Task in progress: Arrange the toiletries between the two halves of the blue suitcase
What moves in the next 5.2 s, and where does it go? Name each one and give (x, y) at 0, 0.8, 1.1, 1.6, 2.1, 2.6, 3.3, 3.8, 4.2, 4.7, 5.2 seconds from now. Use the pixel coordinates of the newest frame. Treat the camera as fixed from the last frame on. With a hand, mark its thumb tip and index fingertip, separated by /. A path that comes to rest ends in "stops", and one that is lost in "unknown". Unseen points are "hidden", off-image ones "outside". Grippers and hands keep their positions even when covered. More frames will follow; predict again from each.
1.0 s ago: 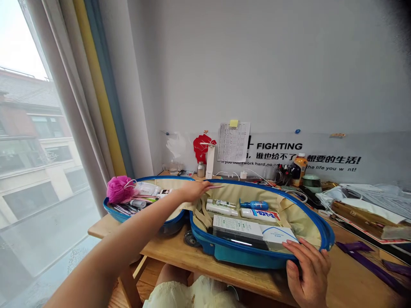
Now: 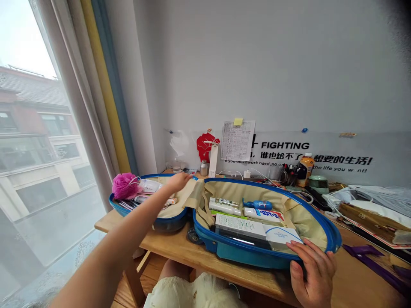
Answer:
pink toothbrush: hidden hidden (155, 187) (223, 190) (233, 209) (227, 212) (227, 212) (227, 212) hidden hidden hidden
slim pink and green tube: hidden hidden hidden hidden hidden hidden hidden (181, 173) (235, 209) (235, 214) (229, 214)
left hand: (191, 176)/(191, 180) (152, 195)/(149, 191) (152, 189)/(151, 189) (216, 193)/(217, 188) (227, 211)/(230, 207) (193, 178)/(200, 176) (153, 197)/(152, 196) (180, 177)/(182, 175) (229, 208)/(236, 204) (228, 211)/(235, 212) (188, 174)/(195, 172)

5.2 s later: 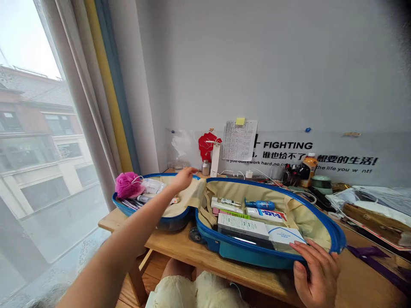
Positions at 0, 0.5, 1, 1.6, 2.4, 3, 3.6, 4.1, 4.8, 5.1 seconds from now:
small clear bottle: hidden hidden (146, 191) (227, 196) (226, 202) (226, 202) (226, 202) hidden hidden hidden
small beige cosmetic bottle: (154, 197) (154, 197) (154, 197) (154, 197) (154, 197) (156, 196) (180, 170) (231, 198) (226, 201) (226, 201)
left hand: (190, 173)/(197, 171) (139, 200)/(147, 197) (142, 200)/(148, 196) (222, 200)/(224, 193) (219, 187)/(222, 186) (148, 197)/(154, 194) (178, 176)/(178, 173) (227, 203)/(225, 197) (199, 177)/(202, 174) (165, 189)/(163, 186)

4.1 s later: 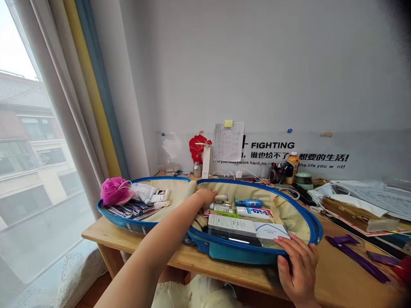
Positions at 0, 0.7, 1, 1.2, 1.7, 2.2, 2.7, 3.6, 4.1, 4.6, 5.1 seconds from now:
small white tube: (146, 192) (146, 192) (148, 194) (149, 194) (197, 177) (214, 196) (214, 196) (216, 196) (216, 196) hidden hidden
wide white cream tube: (158, 198) (158, 198) (158, 198) (158, 198) (158, 198) (158, 198) (158, 198) (160, 197) (194, 177) (217, 196) (217, 197)
left hand: (217, 204)/(216, 198) (189, 179)/(193, 176) (155, 193)/(154, 190) (152, 197)/(151, 194) (196, 181)/(194, 175) (212, 197)/(211, 192) unknown

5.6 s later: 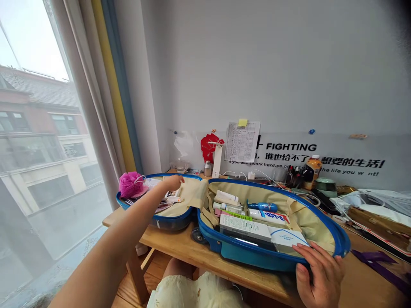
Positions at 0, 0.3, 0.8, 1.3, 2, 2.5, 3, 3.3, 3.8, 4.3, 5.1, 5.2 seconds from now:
pack of cotton swabs: (174, 191) (174, 191) (174, 191) (174, 191) (174, 191) (203, 197) (241, 204) (269, 210) (294, 233) (286, 234) stops
small peach and white tube: (174, 199) (176, 198) (195, 179) (227, 183) (227, 191) stops
left hand: (185, 184)/(184, 182) (174, 201)/(178, 197) (195, 182)/(195, 178) (222, 186)/(223, 180) (225, 192)/(224, 187) (182, 187)/(178, 183) unknown

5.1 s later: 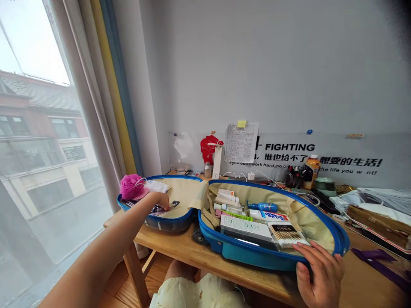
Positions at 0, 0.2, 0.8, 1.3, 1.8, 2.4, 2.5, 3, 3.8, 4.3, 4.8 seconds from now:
small metal grooming tool: hidden hidden (172, 204) (211, 182) (244, 210) (243, 208) (240, 205) (239, 208) (238, 208) (238, 210) hidden
left hand: (169, 211)/(167, 208) (168, 212)/(165, 209) (169, 213)/(169, 208) (210, 188)/(208, 190) (242, 212)/(241, 211) (240, 207)/(240, 207) (238, 204)/(238, 204) (235, 211)/(234, 209) (232, 213)/(234, 206) (237, 216)/(232, 208) (229, 191)/(231, 193)

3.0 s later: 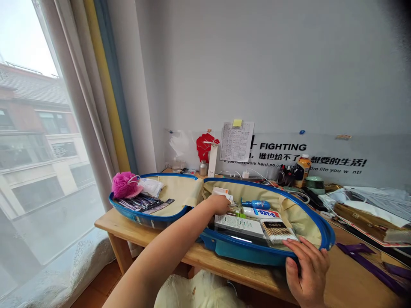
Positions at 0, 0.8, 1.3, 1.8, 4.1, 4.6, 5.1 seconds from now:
pink bath pouf: (126, 185) (126, 185) (126, 185) (126, 185) (271, 204) stops
left hand: (229, 209)/(228, 206) (226, 211)/(228, 204) (231, 213)/(226, 206) (224, 189)/(226, 191) (267, 207)/(261, 203) (195, 178)/(191, 173) (164, 190)/(164, 187)

